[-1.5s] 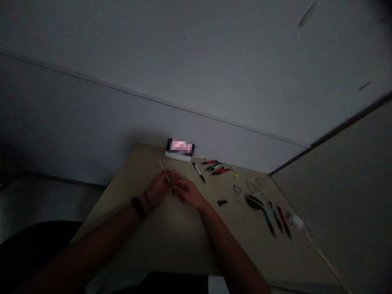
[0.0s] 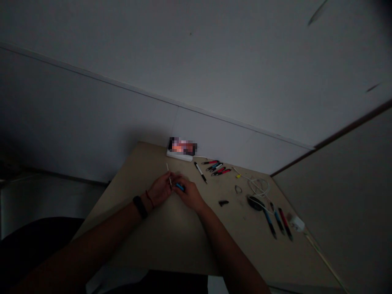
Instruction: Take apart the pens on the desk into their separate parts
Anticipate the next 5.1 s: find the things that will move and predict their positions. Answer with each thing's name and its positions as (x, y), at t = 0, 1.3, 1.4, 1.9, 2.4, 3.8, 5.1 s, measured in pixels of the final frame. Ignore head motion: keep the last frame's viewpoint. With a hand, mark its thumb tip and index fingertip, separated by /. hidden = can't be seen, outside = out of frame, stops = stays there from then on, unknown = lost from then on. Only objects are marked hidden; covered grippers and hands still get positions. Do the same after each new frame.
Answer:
blue pen barrel: (180, 187) (197, 176) (197, 176) (194, 178) (193, 178) hidden (188, 180)
thin white ink refill: (169, 174) (177, 169) (177, 170) (175, 171) (174, 173) (171, 169) (176, 173)
left hand: (171, 173)/(174, 176) (180, 175)/(180, 179) (179, 177)/(179, 179) (178, 179)/(176, 180) (181, 178)/(182, 177) (180, 175)/(177, 175) (180, 177)/(181, 179)
right hand: (174, 189)/(172, 187) (189, 170)/(186, 172) (188, 171)/(185, 172) (185, 173)/(180, 173) (183, 174)/(179, 176) (182, 175)/(179, 187) (180, 175)/(177, 176)

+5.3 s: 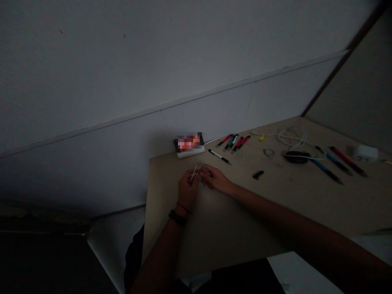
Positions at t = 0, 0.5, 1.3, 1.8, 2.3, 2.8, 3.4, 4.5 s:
blue pen barrel: (209, 173) (210, 171) (214, 169) (217, 165) (211, 171) (210, 171) (209, 174) (207, 177)
thin white ink refill: (194, 172) (186, 167) (200, 174) (200, 168) (195, 170) (194, 169) (193, 170) (196, 174)
left hand: (200, 175)/(200, 172) (189, 169)/(195, 175) (201, 177)/(203, 176) (193, 171)/(191, 172) (188, 168)/(188, 172) (186, 167)/(186, 173) (186, 167)/(186, 174) (195, 171)/(196, 177)
right hand: (199, 173)/(199, 175) (200, 171)/(200, 172) (203, 166)/(205, 172) (208, 162)/(210, 167) (202, 168)/(203, 174) (200, 170)/(201, 177) (198, 174)/(200, 183) (198, 179)/(201, 177)

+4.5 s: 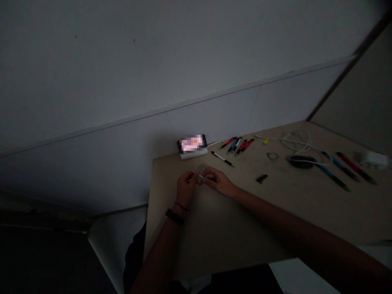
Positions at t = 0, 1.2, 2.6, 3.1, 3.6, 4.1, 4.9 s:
left hand: (199, 173)/(199, 179) (195, 171)/(193, 174) (197, 173)/(197, 175) (197, 173)/(198, 175) (198, 173)/(197, 175) (198, 173)/(197, 175) (183, 183)/(178, 173)
right hand: (201, 181)/(204, 178) (200, 177)/(201, 181) (200, 178)/(200, 183) stops

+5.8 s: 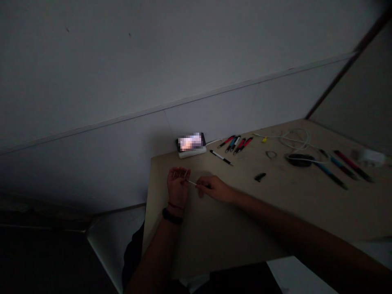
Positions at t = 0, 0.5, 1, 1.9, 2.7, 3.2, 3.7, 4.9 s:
blue pen barrel: (205, 187) (205, 187) (205, 185) (207, 182) (211, 173) (211, 181) stops
thin white ink refill: (193, 183) (193, 183) (193, 182) (198, 179) (202, 170) stops
left hand: (186, 181)/(178, 171) (186, 180)/(179, 172) (189, 178)/(183, 174) (197, 177)/(183, 162) (281, 195)/(285, 189) (271, 181)/(268, 177) unknown
right hand: (196, 188)/(197, 192) (195, 188)/(198, 192) (195, 186)/(197, 191) (197, 181)/(198, 187) (201, 172)/(202, 176) (203, 172)/(202, 174) (204, 171)/(203, 173) (200, 171)/(201, 173)

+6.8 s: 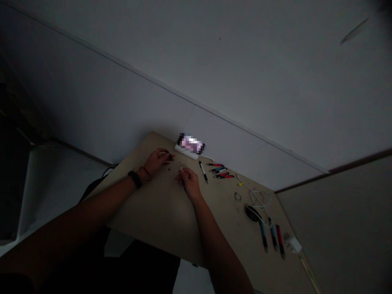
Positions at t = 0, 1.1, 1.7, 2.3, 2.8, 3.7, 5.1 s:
black pen grip section: (168, 155) (174, 161) (177, 167) stops
left hand: (170, 154)/(167, 153) (176, 161)/(175, 157) (179, 166)/(177, 163) (179, 168)/(176, 166) (178, 166)/(178, 165) (177, 167)/(179, 165) (177, 163)/(178, 166)

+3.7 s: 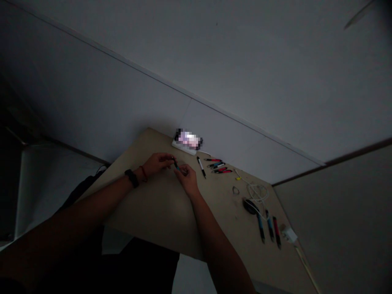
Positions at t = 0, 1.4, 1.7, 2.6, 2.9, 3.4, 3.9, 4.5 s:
blue pen barrel: (180, 170) (180, 170) (178, 172) (179, 176) (179, 170) (177, 182) (179, 170) (181, 178)
right hand: (174, 170)/(178, 170) (174, 170)/(176, 173) (177, 168)/(173, 174) (179, 168)/(175, 174) (173, 169)/(177, 174) (176, 171)/(172, 178) (174, 169)/(173, 173) (181, 166)/(177, 171)

